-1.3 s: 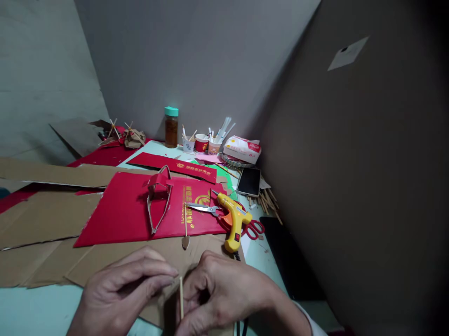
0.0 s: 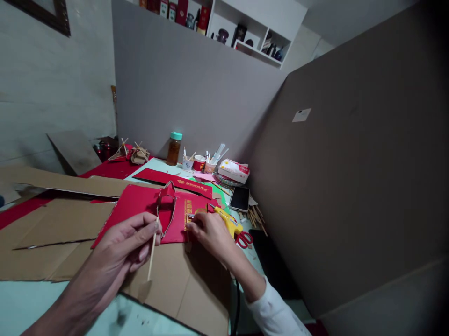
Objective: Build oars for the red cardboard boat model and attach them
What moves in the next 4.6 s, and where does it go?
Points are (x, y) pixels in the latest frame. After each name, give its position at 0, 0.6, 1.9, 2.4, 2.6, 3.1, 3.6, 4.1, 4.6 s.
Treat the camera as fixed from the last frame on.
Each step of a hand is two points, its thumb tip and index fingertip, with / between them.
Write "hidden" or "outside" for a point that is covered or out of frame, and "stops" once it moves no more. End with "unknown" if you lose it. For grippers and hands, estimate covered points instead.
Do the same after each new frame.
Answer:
wooden stick oar with cardboard blade: (151, 261) (145, 254) (174, 235) (181, 237) (178, 241) (181, 242) (182, 246) (182, 253) (186, 251)
wooden stick oar with cardboard blade: (188, 233) (186, 225) (191, 234) (192, 238) (192, 240) (187, 243) (184, 245) (184, 253) (188, 250)
left hand: (167, 223)/(159, 231) (164, 219)/(156, 226) (194, 209)/(187, 217) (197, 214)/(190, 220) (197, 215)/(189, 220) (195, 221)/(191, 226) (196, 226)/(191, 233) (199, 230)/(191, 239) (200, 234)/(198, 249)
right hand: (191, 224)/(193, 232) (193, 229)/(192, 235) (188, 225)/(190, 232) (189, 230)/(190, 238) (187, 231)/(191, 239) (184, 234)/(186, 242) (187, 231)/(188, 225) (192, 223)/(194, 227) (198, 217)/(200, 223)

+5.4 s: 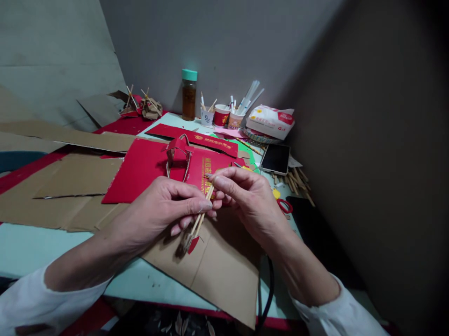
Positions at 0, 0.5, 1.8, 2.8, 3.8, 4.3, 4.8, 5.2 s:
wooden stick oar with cardboard blade: (196, 222) (192, 213) hidden hidden hidden hidden (171, 193) (183, 201)
wooden stick oar with cardboard blade: (201, 222) (195, 213) hidden hidden hidden hidden (174, 193) (186, 202)
yellow rubber band: hidden hidden hidden hidden hidden (225, 99) (214, 140) (228, 163)
left hand: (217, 200)/(212, 219) (207, 193)/(202, 210) unknown
right hand: (211, 177)/(213, 184) (218, 168)/(216, 173) (221, 179)/(212, 176) (213, 116)/(215, 110) (215, 112)/(218, 110) (220, 89)/(222, 91) (209, 124)/(216, 137) (225, 153)/(230, 172)

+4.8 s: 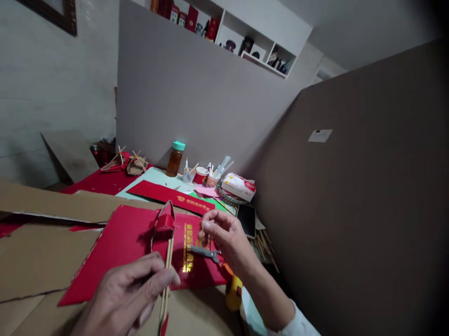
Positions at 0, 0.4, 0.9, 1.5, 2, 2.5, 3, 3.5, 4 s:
wooden stick oar with cardboard blade: (165, 291) (175, 301) (177, 300) (179, 308) (173, 306) (177, 316) outside (165, 292) (166, 298)
wooden stick oar with cardboard blade: (168, 291) (178, 301) (180, 300) (182, 307) (176, 306) (180, 317) outside (167, 292) (169, 297)
yellow rubber band: (204, 231) (213, 246) (203, 264) (196, 272) (191, 292) (219, 274) (196, 322) (180, 280) (185, 287)
left hand: (173, 266)/(170, 291) (190, 274)/(176, 298) (193, 274)/(182, 298) (198, 279)/(190, 310) (195, 273)/(178, 300) (195, 290)/(181, 317) (200, 335)/outside (182, 267)/(174, 277) (184, 274)/(172, 280)
right hand: (202, 221)/(205, 225) (211, 239)/(214, 253) (203, 256)/(204, 273) (197, 267)/(196, 289) (195, 294)/(178, 309) (202, 296)/(196, 247) outside/(199, 316) (196, 295)/(202, 310) (211, 313)/outside

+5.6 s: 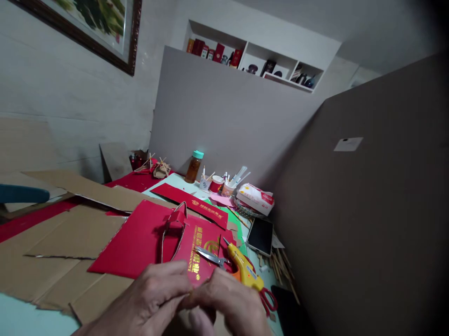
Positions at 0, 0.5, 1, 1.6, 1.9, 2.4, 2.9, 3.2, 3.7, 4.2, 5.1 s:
wooden stick oar with cardboard blade: hidden (172, 277) (170, 295) (168, 320) (169, 304) (169, 283) (170, 279) (193, 304) (186, 300) (179, 295) (182, 296)
wooden stick oar with cardboard blade: hidden (174, 277) hidden hidden hidden (172, 283) (172, 279) (174, 282) (178, 289) (182, 296) (185, 297)
yellow rubber band: hidden (190, 259) (200, 311) (192, 296) (188, 283) (182, 263) (185, 261) (204, 302) (198, 285) (193, 269) (195, 269)
left hand: (188, 294)/(195, 309) (187, 256)/(174, 272) (196, 313)/outside (194, 294)/(181, 318) (181, 313)/(182, 334) (185, 255)/(170, 280) (187, 253)/(177, 273) (192, 291)/(186, 325) (195, 278)/(197, 305) (198, 273)/(190, 289) (202, 276)/(194, 290)
right hand: (189, 311)/(176, 313) (219, 265)/(221, 294) (201, 273)/(210, 305) (201, 273)/(206, 296) (194, 298)/(198, 318) (193, 292)/(193, 284) (214, 279)/(210, 270) (217, 273)/(215, 270) (211, 292)/(197, 290) (212, 292)/(203, 278) (209, 272)/(200, 283)

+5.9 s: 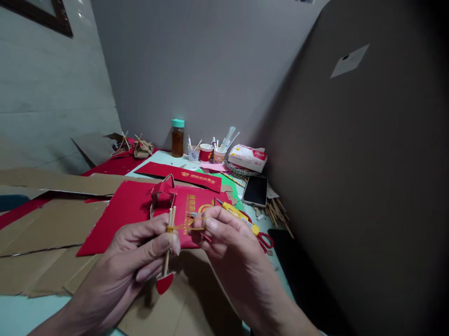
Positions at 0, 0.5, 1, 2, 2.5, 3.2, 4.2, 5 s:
wooden stick oar with cardboard blade: (167, 254) (168, 264) (168, 275) (178, 287) (183, 277) (184, 276) (181, 280) (172, 269)
wooden stick oar with cardboard blade: (169, 254) (170, 264) (171, 274) (181, 287) (185, 277) (186, 276) (184, 280) (175, 270)
yellow rubber band: (184, 229) (186, 233) (181, 243) (192, 258) (194, 249) (194, 250) (193, 251) (185, 241)
left hand: (183, 236)/(178, 243) (183, 244)/(178, 256) (184, 252)/(179, 254) (200, 260)/(197, 286) (204, 256)/(200, 271) (204, 256)/(197, 276) (202, 256)/(198, 284) (187, 249)/(177, 265)
right hand: (207, 219)/(205, 225) (212, 228)/(195, 224) (195, 247)/(179, 219) (205, 227)/(205, 240) (206, 219)/(204, 228) (202, 221)/(203, 234) (200, 217)/(202, 232) (190, 243)/(185, 245)

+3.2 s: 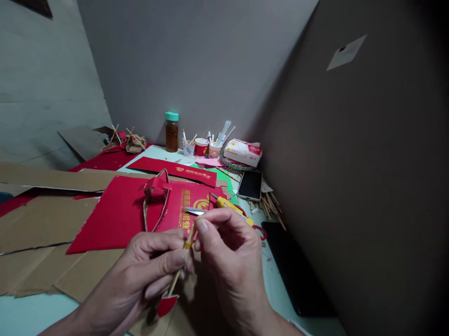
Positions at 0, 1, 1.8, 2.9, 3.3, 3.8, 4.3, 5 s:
wooden stick oar with cardboard blade: (177, 271) (175, 274) (166, 264) (145, 240) (159, 248) (164, 251) (147, 252) (130, 239)
wooden stick oar with cardboard blade: (180, 271) (177, 274) (168, 264) (148, 240) (161, 248) (170, 248) (159, 248) (144, 234)
yellow rubber band: (188, 245) (186, 245) (178, 236) (151, 213) (163, 221) (170, 226) (153, 219) (131, 209)
left hand: (198, 251)/(191, 269) (195, 251)/(192, 278) (181, 244)/(171, 260) (162, 220)/(155, 231) (173, 226)/(168, 231) (183, 235)/(176, 218) (165, 218)/(160, 215) (148, 214)/(143, 206)
right hand: (196, 216)/(197, 228) (194, 211)/(196, 226) (184, 238)/(178, 240) (139, 298)/(149, 254) (155, 269)/(165, 245) (170, 272)/(172, 249) (163, 243)/(181, 252) (151, 297)/(152, 298)

